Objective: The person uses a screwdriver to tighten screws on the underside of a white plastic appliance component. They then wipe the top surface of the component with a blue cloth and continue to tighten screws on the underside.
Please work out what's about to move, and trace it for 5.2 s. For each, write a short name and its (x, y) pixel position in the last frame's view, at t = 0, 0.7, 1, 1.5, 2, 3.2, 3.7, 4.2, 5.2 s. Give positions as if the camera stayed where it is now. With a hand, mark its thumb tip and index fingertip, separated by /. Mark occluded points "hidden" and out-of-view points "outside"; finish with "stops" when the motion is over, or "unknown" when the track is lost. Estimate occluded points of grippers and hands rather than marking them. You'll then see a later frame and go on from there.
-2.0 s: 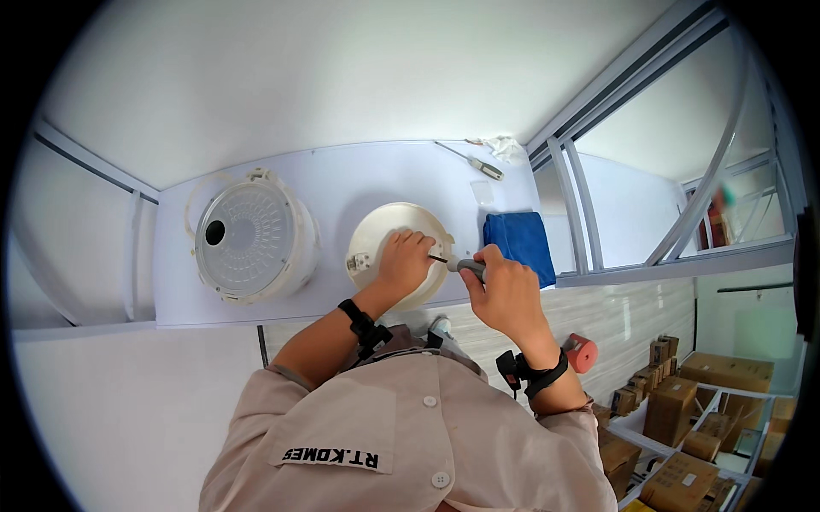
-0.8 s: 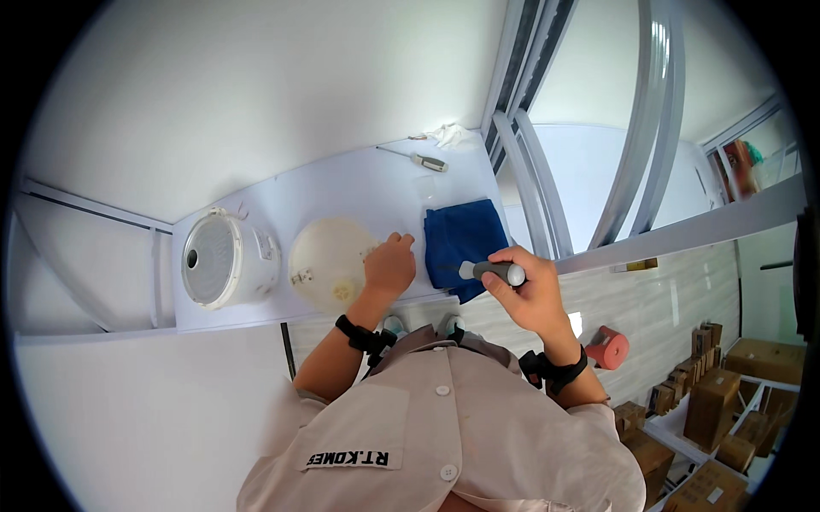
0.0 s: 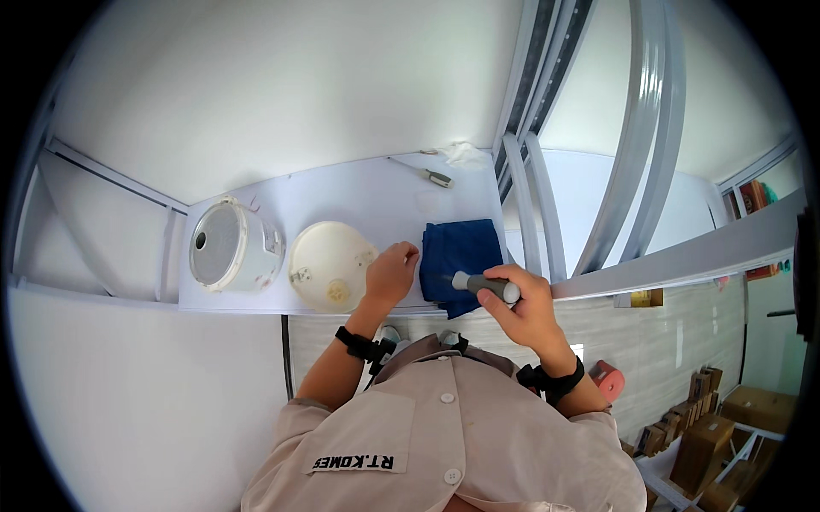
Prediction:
large gray-handled screwdriver: (477, 284) (442, 265) (426, 267) (403, 265) (389, 266) (366, 254) (359, 253) (362, 251) (347, 254)
left hand: (414, 256)/(412, 254) (388, 263)/(389, 258) (379, 266)/(380, 258) (367, 268)/(369, 260) (362, 271)/(365, 261) (377, 262)/(374, 248) (380, 270)/(379, 253) stops
right hand: (480, 294)/(487, 277) (455, 273)/(461, 258) (438, 273)/(445, 258) (417, 269)/(423, 255) (402, 272)/(409, 253) (369, 266)/(375, 246) (351, 259)/(368, 232) (373, 258)/(372, 230) (348, 256)/(349, 230)

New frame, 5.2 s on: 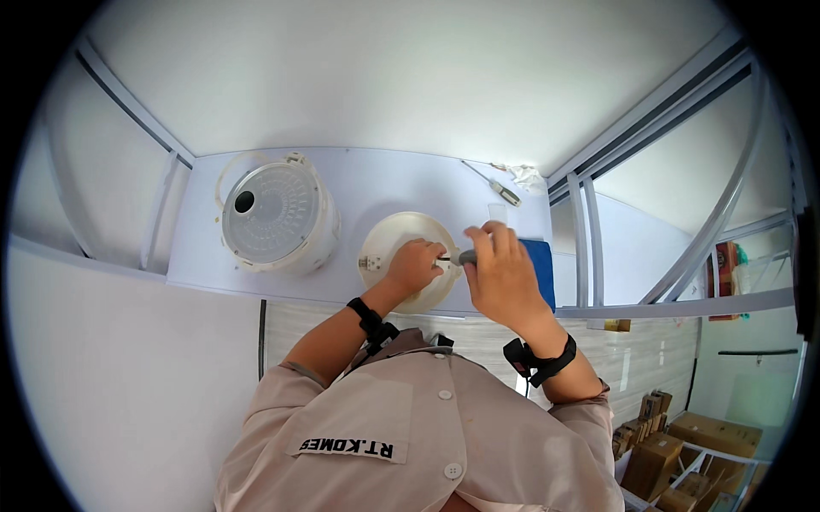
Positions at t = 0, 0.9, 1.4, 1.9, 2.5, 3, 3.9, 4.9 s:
white rice cooker lid: (406, 259) (407, 258) (406, 259) (406, 259) (406, 258) (405, 262) (396, 256) (413, 283)
large gray-handled screwdriver: (464, 257) (455, 262) (458, 263) (462, 262) (455, 268) (494, 267) (486, 285) (453, 283)
left hand: (440, 270)/(441, 256) (438, 275)/(442, 262) (438, 280)/(443, 263) (438, 279)/(442, 262) (439, 281)/(443, 264) (439, 272)/(440, 255) (420, 298)/(425, 290) (407, 317)/(401, 308)
right hand: (462, 259)/(474, 234) (455, 262)/(470, 244) (469, 265)/(482, 250) (465, 269)/(480, 246) (464, 275)/(476, 273) (506, 272)/(515, 264) (489, 302)/(491, 276) (454, 297)/(457, 272)

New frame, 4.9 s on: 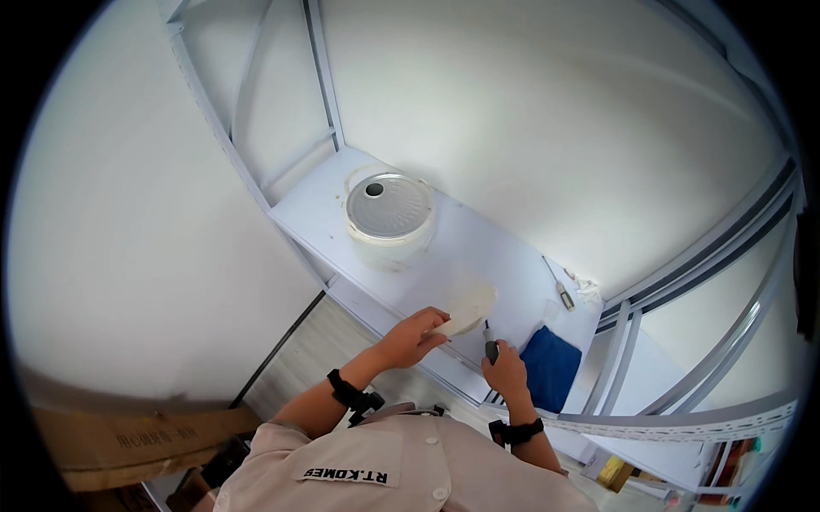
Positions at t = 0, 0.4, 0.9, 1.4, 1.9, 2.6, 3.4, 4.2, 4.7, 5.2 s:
white rice cooker lid: (464, 311) (386, 299) (379, 294) (401, 297) (421, 252) (404, 206) (408, 213) stops
large gray-handled screwdriver: (491, 346) (475, 306) (472, 300) hidden hidden (463, 297) stops
left hand: (443, 340)/(443, 330) (343, 295)/(354, 294) (323, 262)/(343, 266) (344, 246)/(366, 243) (371, 232)/(372, 204) (370, 173)/(380, 166) (383, 192)/(389, 177) (384, 201)/(385, 177) (384, 196)/(388, 181) (392, 189)/(394, 180)
right hand: (485, 361)/(498, 343) (461, 329)/(480, 312) (458, 320)/(493, 306) (429, 312)/(463, 282) (443, 280)/(481, 258) (404, 223)/(458, 223) (409, 223)/(457, 232) (417, 230)/(459, 233) (414, 230)/(458, 233) (414, 224)/(458, 229)

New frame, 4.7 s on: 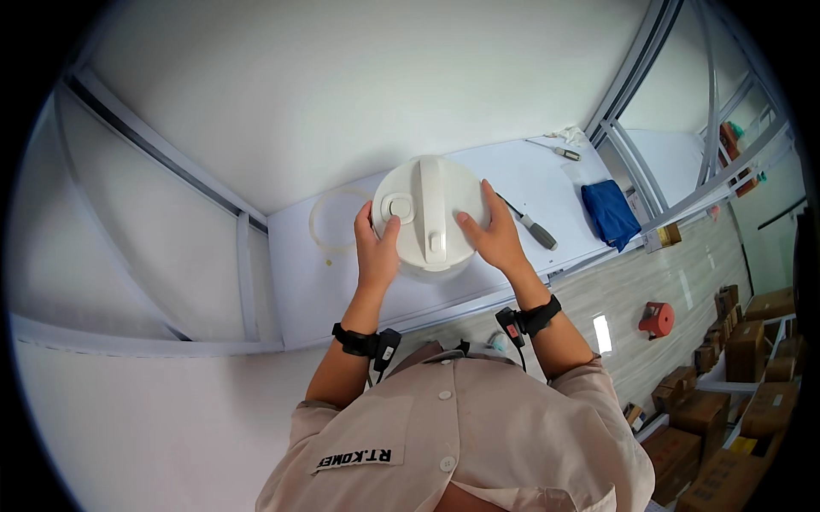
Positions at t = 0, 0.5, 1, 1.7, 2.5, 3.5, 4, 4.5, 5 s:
left hand: (394, 217)/(369, 202) (396, 203)/(374, 195) (401, 207)/(376, 196) (397, 204)/(377, 197) (397, 204)/(374, 199) (400, 206)/(373, 200) (384, 210)/(371, 200) (360, 245)/(354, 229) (394, 274)/(380, 253)
right hand: (459, 216)/(486, 183) (454, 211)/(486, 180) (456, 212)/(484, 180) (459, 211)/(488, 177) (458, 208)/(486, 176) (458, 207)/(484, 178) (467, 202)/(492, 177) (510, 234)/(518, 218) (509, 248)/(514, 235)

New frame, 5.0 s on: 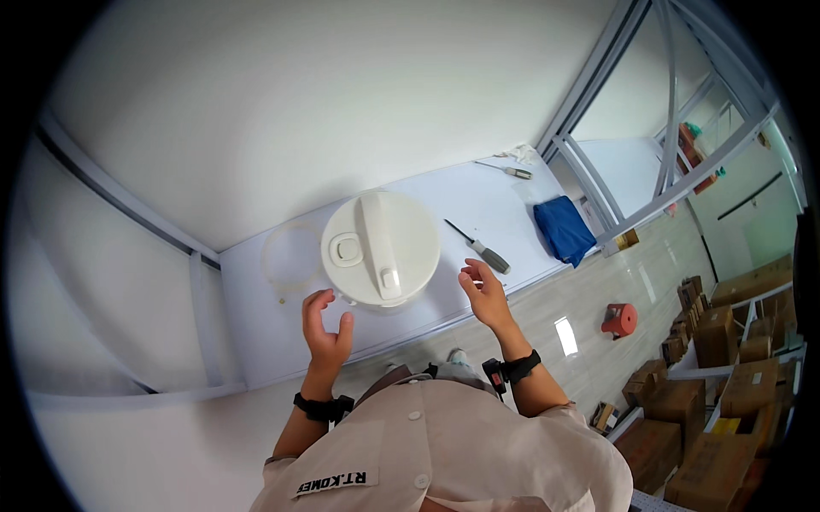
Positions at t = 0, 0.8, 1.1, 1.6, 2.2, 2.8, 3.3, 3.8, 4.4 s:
blue cloth: (564, 229) (572, 222) (572, 219) (594, 226) (540, 245) (430, 220) (432, 241) (421, 207) (401, 203)
left hand: (345, 313)/(329, 293) (500, 267)/(502, 263) (505, 259)/(506, 254) (565, 230)/(542, 202) (502, 250)/(478, 239) (352, 260)/(328, 238) (367, 262)/(336, 230) stops
right hand: (460, 276)/(465, 261) (528, 250)/(542, 212) (545, 239)/(549, 215) (569, 242)/(558, 219) (519, 259)/(510, 230) (434, 274)/(414, 256) (447, 294)/(415, 275) (426, 247)/(399, 222) (404, 241)/(381, 218)

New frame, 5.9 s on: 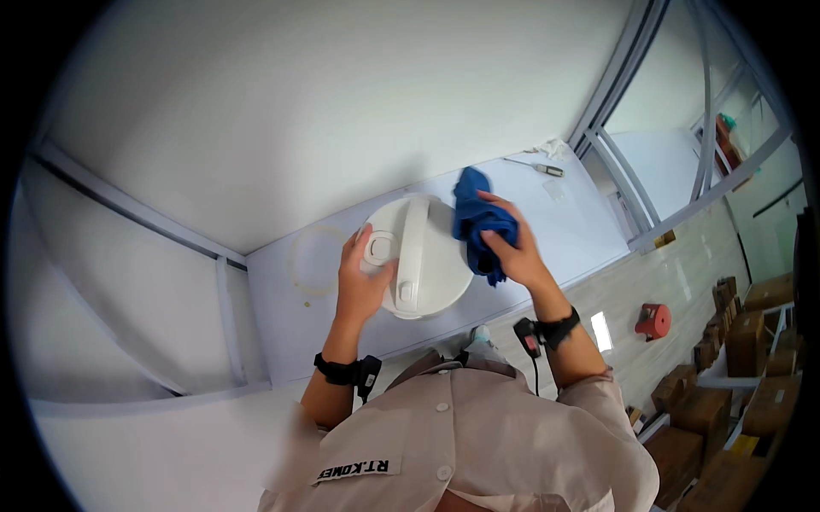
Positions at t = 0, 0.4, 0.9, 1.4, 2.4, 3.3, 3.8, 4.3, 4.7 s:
white rice cooker lid: (415, 255) (415, 255) (415, 255) (397, 254) (407, 262) (415, 259) stops
blue cloth: (483, 225) (483, 264) (480, 263) (468, 265) (488, 261) (483, 276) (474, 262) (489, 267) (465, 265)
left hand: (392, 263)/(369, 227) (386, 262)/(365, 230) (386, 263)/(364, 230) (381, 285)/(342, 251) (419, 321)/(359, 266) (415, 316)/(361, 263) (411, 313)/(356, 256) (415, 317)/(376, 247) (437, 315)/(384, 255)
right hand: (483, 241)/(482, 213) (477, 263)/(477, 249) (469, 295)/(478, 271) (463, 266)/(474, 240) (483, 263)/(488, 242) (479, 285)/(482, 258) (487, 301)/(470, 268) (497, 289)/(488, 261) (461, 304)/(443, 269)

